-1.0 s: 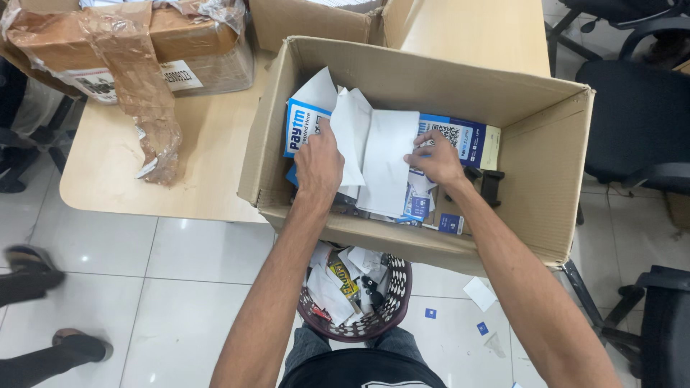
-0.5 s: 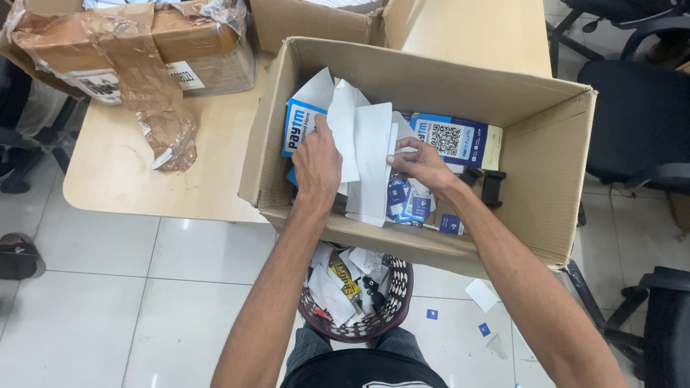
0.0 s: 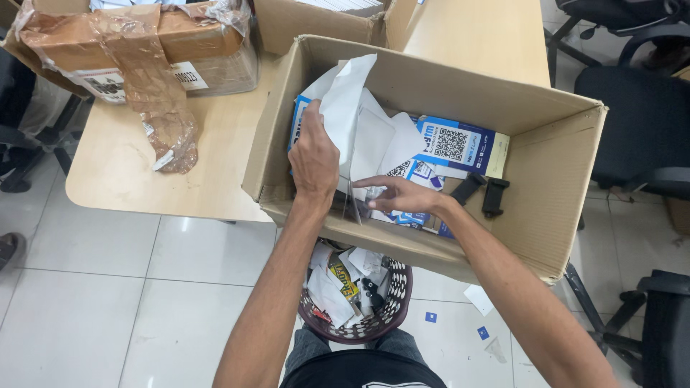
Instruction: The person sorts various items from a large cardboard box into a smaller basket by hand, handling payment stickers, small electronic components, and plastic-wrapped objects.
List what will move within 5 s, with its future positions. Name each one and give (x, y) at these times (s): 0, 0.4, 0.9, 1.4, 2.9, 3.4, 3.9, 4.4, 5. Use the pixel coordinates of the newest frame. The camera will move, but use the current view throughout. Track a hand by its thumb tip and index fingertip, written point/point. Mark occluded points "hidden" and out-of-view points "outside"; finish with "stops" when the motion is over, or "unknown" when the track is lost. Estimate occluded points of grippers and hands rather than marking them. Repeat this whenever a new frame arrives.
large white backing sheet: (344, 108) (338, 106) (363, 118) (372, 121) (359, 107) (353, 110) (355, 111) (359, 117) (362, 298)
white rectangular paper sheet: (370, 149) (377, 168) (371, 155) (373, 158) (379, 180) stops
small white card: hidden hidden hidden hidden (436, 169) (436, 141) (431, 129) (451, 152) (437, 154)
black-and-white QR code sticker: hidden hidden hidden hidden hidden (416, 157) (408, 146) (419, 156) (414, 161)
left hand: (320, 121)/(314, 104) (315, 121)/(307, 102) (338, 117)/(336, 107) (339, 130)/(339, 105) (335, 129)/(330, 106) (333, 130)/(326, 109) (335, 127)/(329, 109) (327, 125)/(312, 107) (342, 286)/(339, 289)
right hand: (370, 206)/(356, 184) (391, 190)/(391, 175) (368, 182)/(371, 161) (376, 185)/(370, 168) (438, 184)/(447, 148) (441, 144)/(449, 134) (437, 132)/(442, 124) (457, 158)/(472, 147) (443, 157)/(454, 149)

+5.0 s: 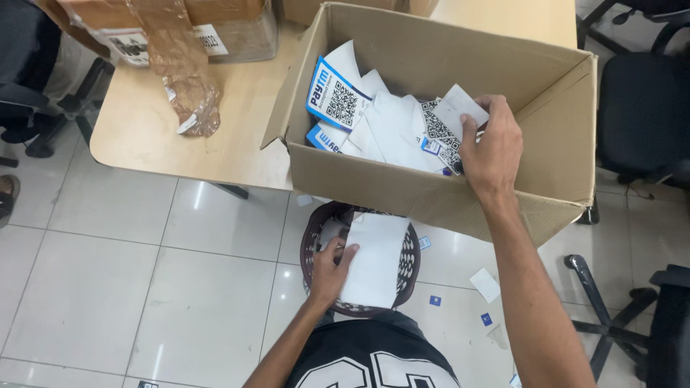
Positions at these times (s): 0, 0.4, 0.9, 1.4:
black-and-white QR code sticker: (437, 120) (430, 130) (420, 135) (425, 130)
left hand: (355, 247)/(352, 250) (337, 269)/(320, 254) (395, 178)/(389, 162) (425, 127)/(414, 117)
right hand: (466, 115)/(479, 106) (456, 123)/(471, 112) (458, 125)/(471, 115) (481, 110)/(487, 111)

